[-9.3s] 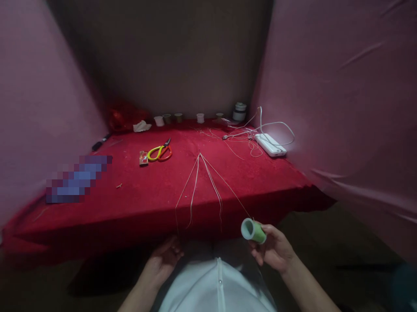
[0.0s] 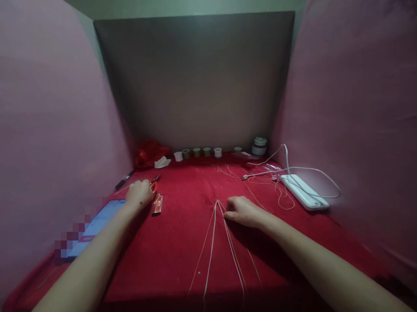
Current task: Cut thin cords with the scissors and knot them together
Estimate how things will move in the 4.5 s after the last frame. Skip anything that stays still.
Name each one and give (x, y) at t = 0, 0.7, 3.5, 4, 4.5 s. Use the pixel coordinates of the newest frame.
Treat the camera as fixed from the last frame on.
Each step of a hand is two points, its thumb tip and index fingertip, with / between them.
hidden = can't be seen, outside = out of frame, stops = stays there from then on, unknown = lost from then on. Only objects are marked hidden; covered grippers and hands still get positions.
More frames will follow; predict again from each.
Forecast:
yellow and red scissors: (157, 190) (179, 189) stops
right hand: (227, 214)/(229, 213) (226, 196)/(227, 200) unknown

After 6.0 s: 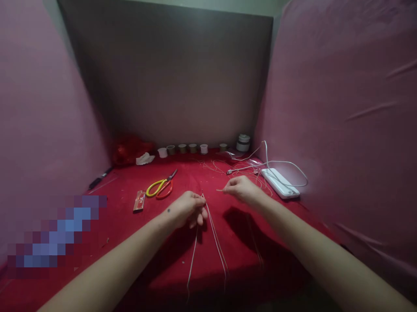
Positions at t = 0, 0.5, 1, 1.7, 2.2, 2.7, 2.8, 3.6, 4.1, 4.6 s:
thin green cord: (246, 211) (237, 221) (236, 226) (237, 229) (233, 223) (233, 215) (235, 213) stops
folded white cord: (203, 199) (203, 198) (203, 198) (204, 198) (203, 198) (202, 198) (202, 198) (203, 199) (205, 200) (206, 207)
left hand: (207, 202)/(208, 207) (203, 203)/(205, 202) (203, 200)/(204, 197) (202, 199)/(201, 199) (203, 197)/(201, 202) (198, 198)/(197, 204) (195, 196)/(194, 203) (201, 192)/(200, 194) (205, 195)/(206, 184) (209, 198)/(210, 184)
right hand: (224, 190)/(228, 194) (211, 198)/(212, 200) (206, 200)/(207, 202) (205, 199)/(207, 201) (205, 198)/(207, 200) (208, 199)/(210, 201) (211, 198)/(213, 199) stops

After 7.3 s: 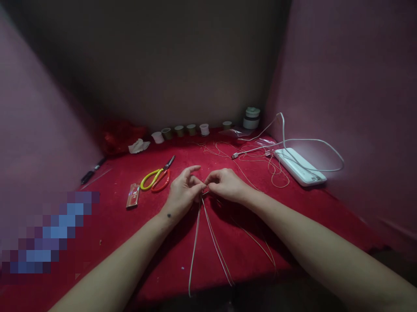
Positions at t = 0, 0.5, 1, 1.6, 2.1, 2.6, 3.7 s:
left hand: (206, 184)/(201, 169) (208, 186)/(203, 171) (207, 186)/(204, 171) (206, 187)/(204, 172) (207, 188)/(206, 173) (200, 188)/(200, 177) (209, 211)/(208, 216)
right hand: (209, 186)/(205, 187) (210, 189)/(209, 191) (206, 186)/(203, 179) (208, 190)/(206, 189) (207, 190)/(209, 193) (210, 192)/(212, 194) (215, 180)/(216, 179)

